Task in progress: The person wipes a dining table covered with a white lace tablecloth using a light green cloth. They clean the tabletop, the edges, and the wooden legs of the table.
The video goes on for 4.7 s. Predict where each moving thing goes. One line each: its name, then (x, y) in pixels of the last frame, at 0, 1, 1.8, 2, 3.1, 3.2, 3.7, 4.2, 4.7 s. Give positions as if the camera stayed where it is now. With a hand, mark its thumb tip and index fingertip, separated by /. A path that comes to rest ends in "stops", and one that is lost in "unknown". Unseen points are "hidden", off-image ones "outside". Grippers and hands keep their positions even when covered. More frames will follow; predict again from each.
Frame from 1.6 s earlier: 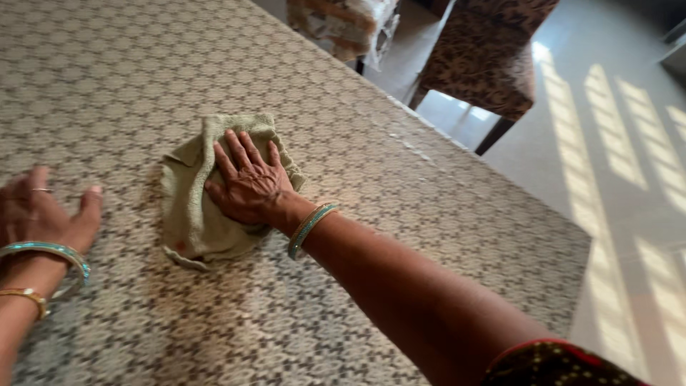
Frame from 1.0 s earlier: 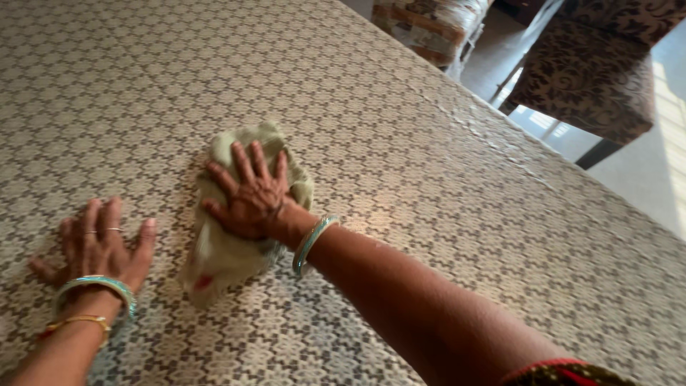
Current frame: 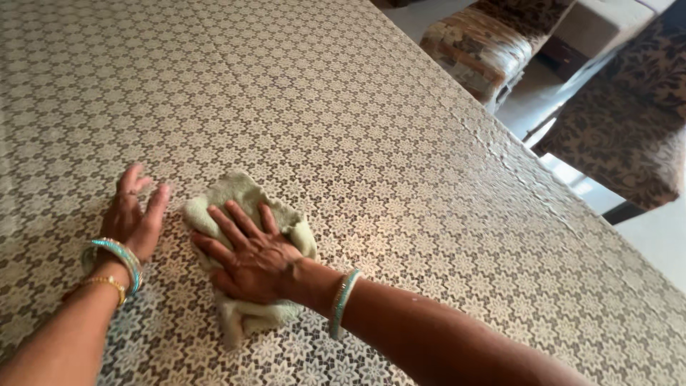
light green cloth: (250, 252) (133, 200) (52, 289) (39, 269) (216, 278) (248, 254) (339, 196) (299, 178) (264, 232)
left hand: (166, 187)/(136, 164) (43, 309)/outside outside (8, 305)/outside (163, 251)/(134, 231) (192, 248)/(162, 226) (229, 236)/(186, 219) (237, 224)/(194, 212) (202, 222)/(161, 209)
right hand: (205, 275)/(192, 233) (61, 210)/(70, 166) outside outside (178, 270)/(168, 235) (210, 245)/(206, 214) (321, 173)/(329, 149) (258, 169)/(251, 148) (218, 226)/(209, 193)

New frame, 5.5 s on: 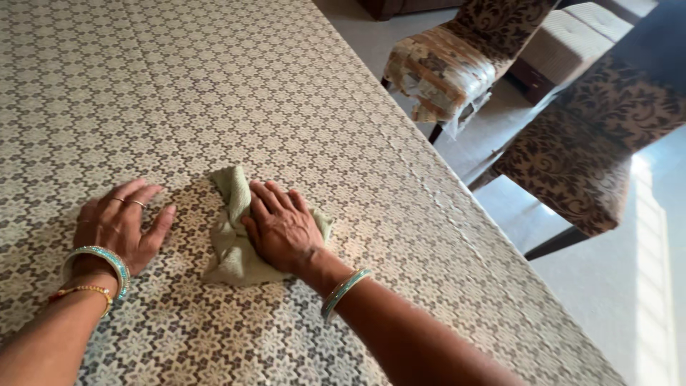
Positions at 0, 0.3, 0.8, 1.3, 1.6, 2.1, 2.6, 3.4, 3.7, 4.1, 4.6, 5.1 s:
light green cloth: (257, 231) (266, 258) (213, 146) (241, 212) (241, 209) (230, 176) (262, 167) (276, 133) (285, 149) (313, 216) (294, 162) (319, 168)
left hand: (171, 209)/(154, 189) (238, 235)/(232, 209) (75, 108)/(89, 112) (212, 216)/(204, 214) (283, 220)/(268, 180) (285, 176)/(258, 146) (310, 182)/(301, 144) (297, 156)/(296, 122) (309, 170)/(299, 139) (352, 235)/(351, 192) (341, 160)/(322, 130) (363, 187)/(351, 151)
right hand: (245, 220)/(251, 188) (261, 248)/(275, 228) (308, 136)/(325, 133) (329, 212)/(320, 197) (273, 196)/(275, 175) (315, 176)/(311, 157) (329, 162)/(331, 128) (341, 151)/(334, 127) (342, 144)/(333, 130) (363, 167)/(352, 153) (378, 165)/(371, 139) (380, 161)/(380, 127)

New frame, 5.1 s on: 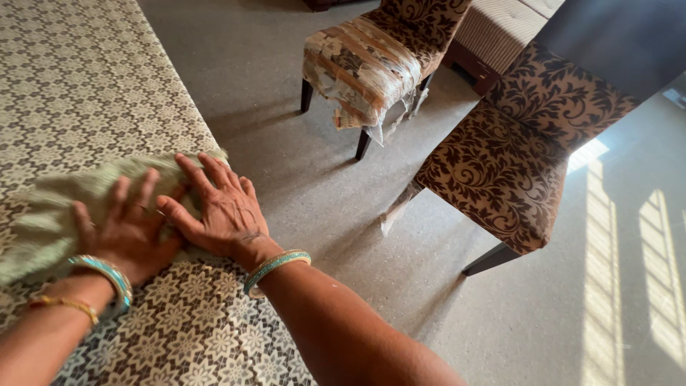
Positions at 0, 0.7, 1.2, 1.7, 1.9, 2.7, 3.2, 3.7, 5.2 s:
light green cloth: (113, 214) (108, 227) (127, 237) (190, 238) (190, 232) (179, 257) (138, 251) (62, 215) outside
left hand: (194, 230)/(180, 181) (196, 229)/(169, 182) (194, 231)/(171, 189) (141, 303)/(67, 285) (105, 310)/(31, 312) (107, 303)/(11, 319) (96, 322)/(27, 331) outside outside
right hand: (164, 207)/(181, 153) (161, 216)/(175, 167) (185, 243)/(189, 201) (185, 273)/(146, 242) (178, 302)/(127, 287) (158, 340)/(112, 331) (109, 320)/(52, 303) outside outside

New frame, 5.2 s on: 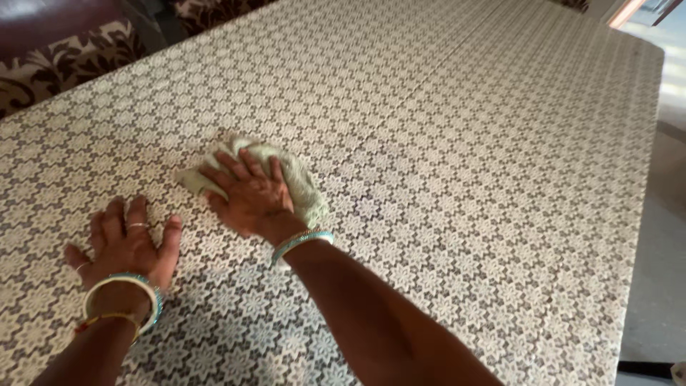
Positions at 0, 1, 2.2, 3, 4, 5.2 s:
light green cloth: (260, 184) (328, 328) (417, 196) (453, 265) (475, 257) (465, 196)
left hand: (179, 223)/(137, 201) (217, 232)/(191, 198) (363, 207)/(341, 179) (384, 232)/(379, 197) (380, 235)/(376, 199) (385, 200)/(376, 170)
right hand: (206, 193)/(203, 163) (265, 378)/(256, 317) (383, 187)/(386, 160) (417, 281)/(409, 244) (426, 279)/(419, 244) (429, 187)/(435, 157)

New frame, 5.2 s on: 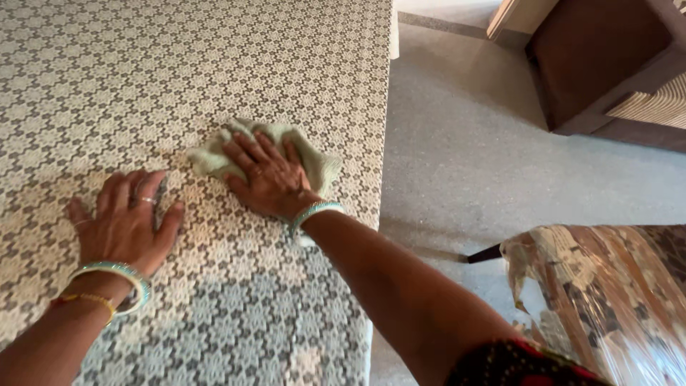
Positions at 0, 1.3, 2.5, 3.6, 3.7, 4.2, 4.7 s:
light green cloth: (271, 167) (277, 132) (300, 143) (354, 71) (354, 69) (346, 96) (337, 77)
left hand: (178, 207)/(156, 173) (210, 163)/(189, 134) (210, 152)/(193, 128) (298, 84)/(278, 63) (298, 86)/(277, 67) (296, 80)/(265, 58) (305, 82)/(271, 55)
right hand: (222, 173)/(220, 135) (236, 155)/(220, 127) (266, 163)/(251, 137) (329, 64)/(324, 47) (328, 60)/(324, 45) (316, 111)/(303, 95) (311, 76)/(302, 60)

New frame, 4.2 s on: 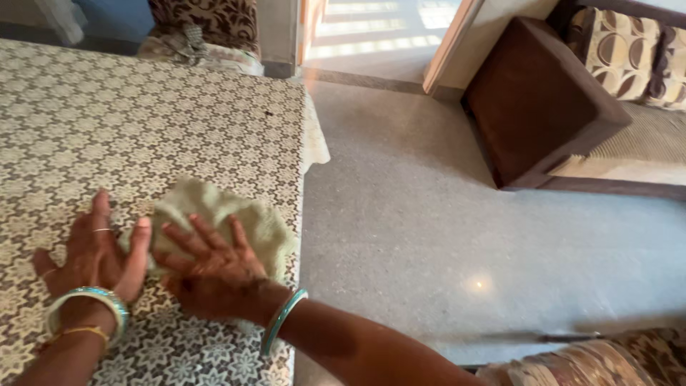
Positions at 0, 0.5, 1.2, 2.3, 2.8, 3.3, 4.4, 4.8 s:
light green cloth: (220, 238) (211, 205) (203, 196) (208, 128) (211, 119) (238, 127) (267, 124) (260, 140)
left hand: (145, 222)/(96, 194) (158, 225)/(101, 193) (150, 217)/(99, 190) (167, 114)/(139, 99) (165, 107)/(134, 91) (178, 127)/(164, 114) (184, 134)/(151, 112) (184, 140)/(160, 114)
right hand: (163, 285)/(149, 252) (162, 220)/(153, 190) (149, 215)/(145, 185) (162, 127)/(163, 109) (170, 114)/(175, 98) (204, 126)/(202, 107) (232, 105)/(248, 89) (223, 141)/(233, 118)

